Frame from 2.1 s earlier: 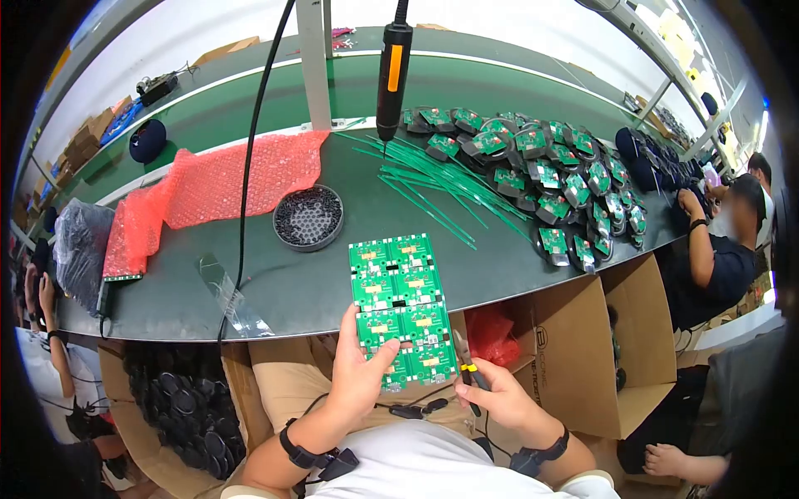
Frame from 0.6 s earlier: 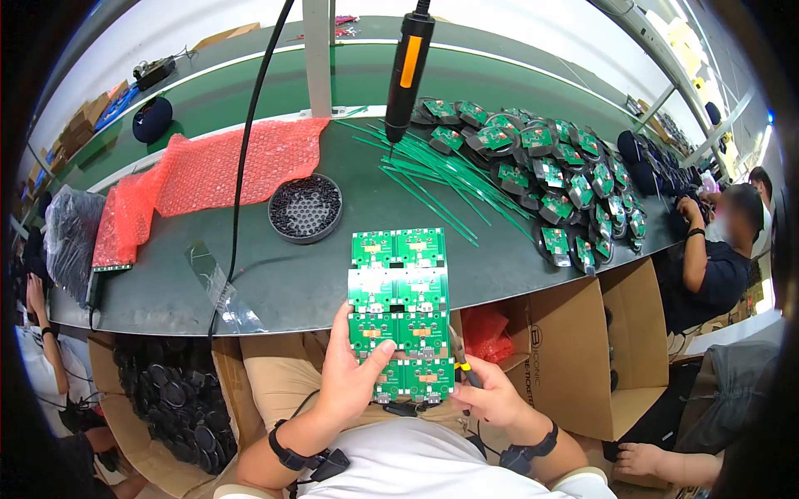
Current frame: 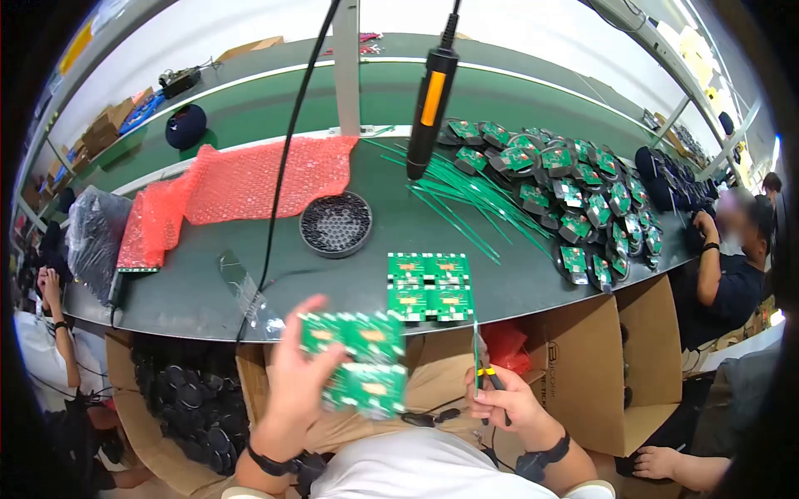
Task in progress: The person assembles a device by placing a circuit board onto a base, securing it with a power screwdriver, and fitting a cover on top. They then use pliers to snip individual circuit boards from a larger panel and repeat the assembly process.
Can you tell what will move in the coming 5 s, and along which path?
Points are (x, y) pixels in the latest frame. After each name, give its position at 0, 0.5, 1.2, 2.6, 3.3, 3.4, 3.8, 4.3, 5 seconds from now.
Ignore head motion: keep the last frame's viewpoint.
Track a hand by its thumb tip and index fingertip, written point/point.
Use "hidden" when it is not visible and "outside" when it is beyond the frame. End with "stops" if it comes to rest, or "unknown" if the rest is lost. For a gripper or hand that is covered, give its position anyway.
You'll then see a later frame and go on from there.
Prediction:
green circuit board panel: (428, 286) (424, 295) (425, 329) (426, 341) (436, 353) (439, 358) (410, 354) (344, 363) (302, 339)
green circuit board panel section: (353, 362) (209, 255) stops
yellow and black pliers: (487, 372) (484, 376) (486, 372) (488, 365) (495, 377) (495, 378) (515, 249) (434, 182) (400, 157)
thin green panel edge strip: (476, 331) (473, 338) (479, 364) (478, 380) (485, 384) (489, 384) (511, 306) hidden hidden
left hand: (352, 351)/(331, 303) (204, 256)/(182, 238) (420, 347)/(420, 311) (422, 356)/(417, 343) (428, 363)/(420, 352) (429, 365)/(420, 352) (404, 367)/(392, 352) (335, 379)/(320, 363) (281, 355)/(268, 344)
right hand: (478, 396)/(466, 381) (479, 399)/(468, 386) (478, 401)/(466, 376) (476, 393)/(468, 367) (482, 402)/(469, 386) (487, 404)/(471, 388) (512, 278)/(501, 263) (447, 196)/(458, 174) (423, 144)/(433, 133)

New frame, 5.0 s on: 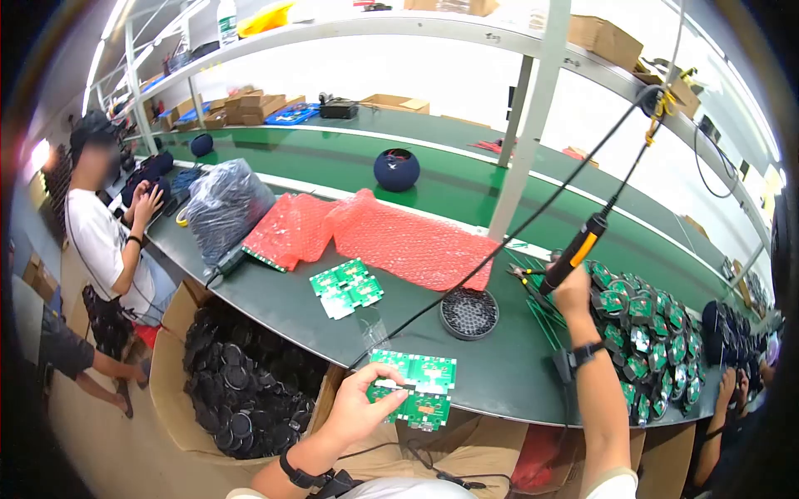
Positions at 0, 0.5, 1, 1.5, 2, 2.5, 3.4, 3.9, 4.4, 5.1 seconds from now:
green circuit board panel: (412, 388) (383, 248) (394, 243) stops
green circuit board panel section: (346, 288) (346, 288) (346, 288) (380, 273) (421, 263) stops
round black plastic base: hidden hidden hidden hidden hidden hidden (274, 387) (263, 381) (250, 375) (324, 249)
left hand: (404, 395)/(398, 383) (385, 257)/(377, 243) (378, 245)/(364, 218) (376, 274)/(365, 262) (359, 282)/(355, 272) (285, 391)/(275, 376) (268, 384)/(267, 374) unknown
right hand: (550, 271)/(560, 264) (519, 392)/(523, 393) (516, 392)/(519, 394) (515, 392)/(518, 394) (522, 392)/(524, 393) (526, 385)/(527, 385) (528, 385)/(530, 385) unknown

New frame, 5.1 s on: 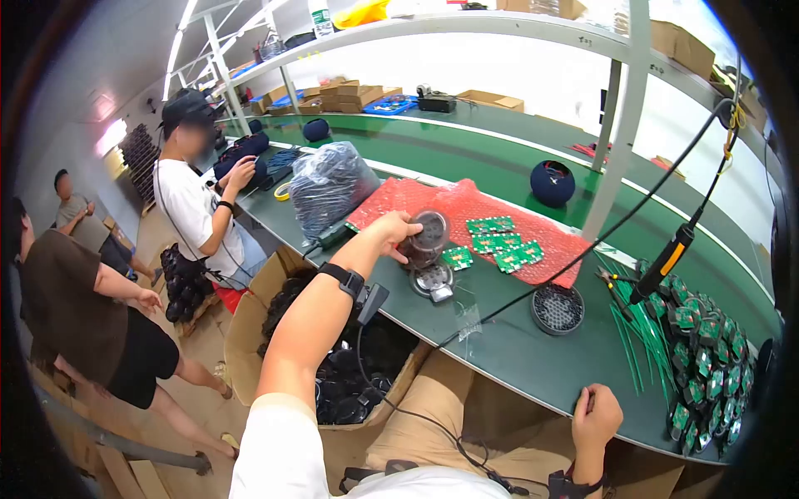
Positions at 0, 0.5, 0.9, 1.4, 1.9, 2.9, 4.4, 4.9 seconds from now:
small green circuit board: (458, 258) (458, 258) (458, 258) (460, 257) (452, 228) (557, 393) (612, 385) (611, 386)
small green circuit board: hidden hidden hidden hidden hidden (537, 367) hidden (475, 258)
round black plastic base: (428, 232) (525, 337) (566, 382) (569, 378) (586, 373) (622, 360) stops
left hand: (423, 228)/(419, 227) (508, 334)/(504, 320) (534, 389)/(536, 366) (461, 272)/(451, 238) (459, 244)/(455, 219) (549, 376)/(550, 358) (617, 7)/outside outside
right hand: (588, 393)/(591, 394) (576, 392)/(580, 384) (587, 368)/(587, 356) (583, 374)/(587, 368) unknown

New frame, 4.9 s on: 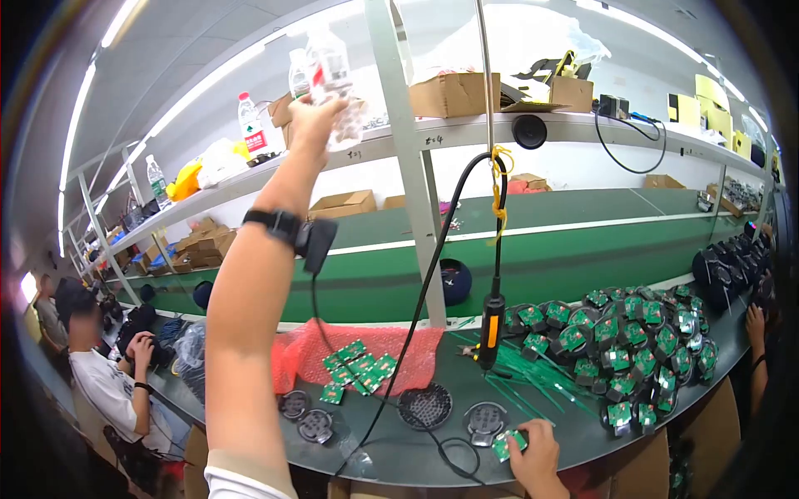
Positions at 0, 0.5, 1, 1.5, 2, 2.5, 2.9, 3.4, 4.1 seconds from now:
clear water bottle with red label: (332, 87) outside outside outside outside outside outside outside outside
white bottle cap: (317, 27) outside outside outside outside outside outside outside outside
left hand: (344, 96)/(319, 95) outside outside outside outside unknown
right hand: (510, 442)/(523, 429) outside/(516, 492) outside outside outside outside outside outside outside

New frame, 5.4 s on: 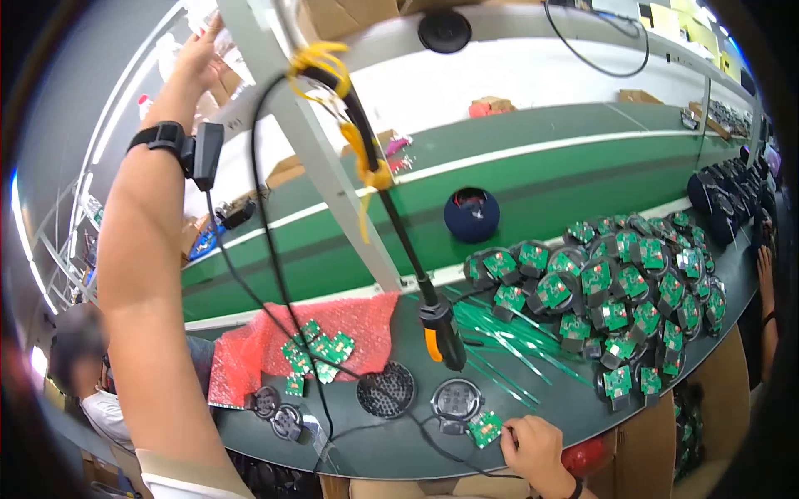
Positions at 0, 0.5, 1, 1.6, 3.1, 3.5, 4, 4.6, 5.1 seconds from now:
small green circuit board: (486, 428) (484, 427) (494, 425) (496, 424) (453, 457) (442, 444) (454, 456) (452, 458) (445, 453)
round black plastic base: (456, 403) (456, 403) (456, 403) (456, 403) (456, 403) (456, 403) (453, 449) (454, 450) (453, 459)
left hand: (222, 15)/(221, 22) (206, 91)/(209, 89) (88, 339)/(76, 280) outside (443, 490)/(439, 460) (442, 471)/(431, 455) (442, 490)/(436, 459) (431, 475)/(438, 460) (441, 468)/(431, 451)
right hand: (507, 433)/(510, 431) (501, 429)/(508, 422) (490, 437)/(508, 416) (503, 429)/(508, 408) (461, 456)/(460, 446) (448, 456)/(447, 446) (457, 452)/(457, 440) (458, 467)/(454, 455) (455, 470)/(451, 453)

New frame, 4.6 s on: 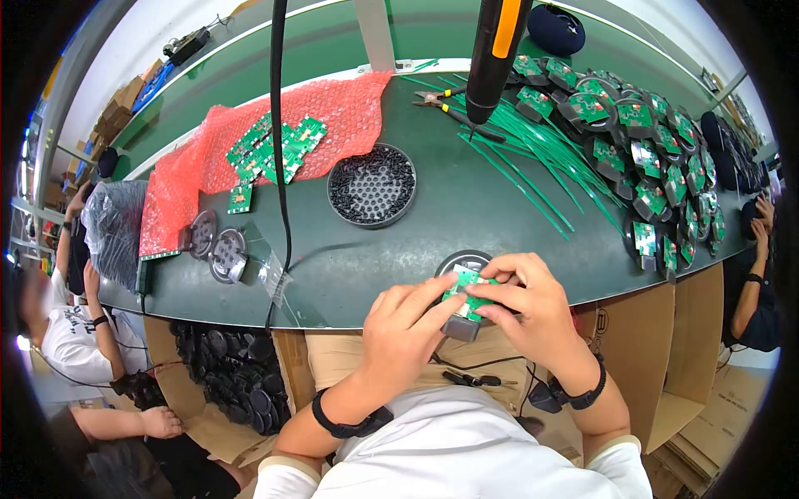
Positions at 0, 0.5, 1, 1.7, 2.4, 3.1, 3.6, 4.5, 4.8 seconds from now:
small green circuit board: (469, 294) (472, 283) hidden hidden hidden hidden (473, 273) (471, 287) (470, 287)
round black plastic base: (466, 284) (472, 296) (476, 296) (481, 299) (477, 303) (475, 303) (474, 294) (468, 277) (467, 278)
left hand: (438, 323)/(456, 296) (471, 306)/(463, 272) (469, 304)/(468, 272) (466, 305)/(467, 278) (469, 305)/(471, 279) (476, 305)/(473, 279) (464, 297)/(464, 275) (473, 338)/(462, 292) (474, 340)/(463, 293)
right hand: (481, 310)/(479, 287) (487, 311)/(485, 281) (491, 306)/(488, 276) (493, 309)/(491, 281) (493, 307)/(493, 283) (494, 306)/(491, 282) (495, 296)/(490, 272) (493, 273)/(502, 266) (492, 272)/(502, 265)

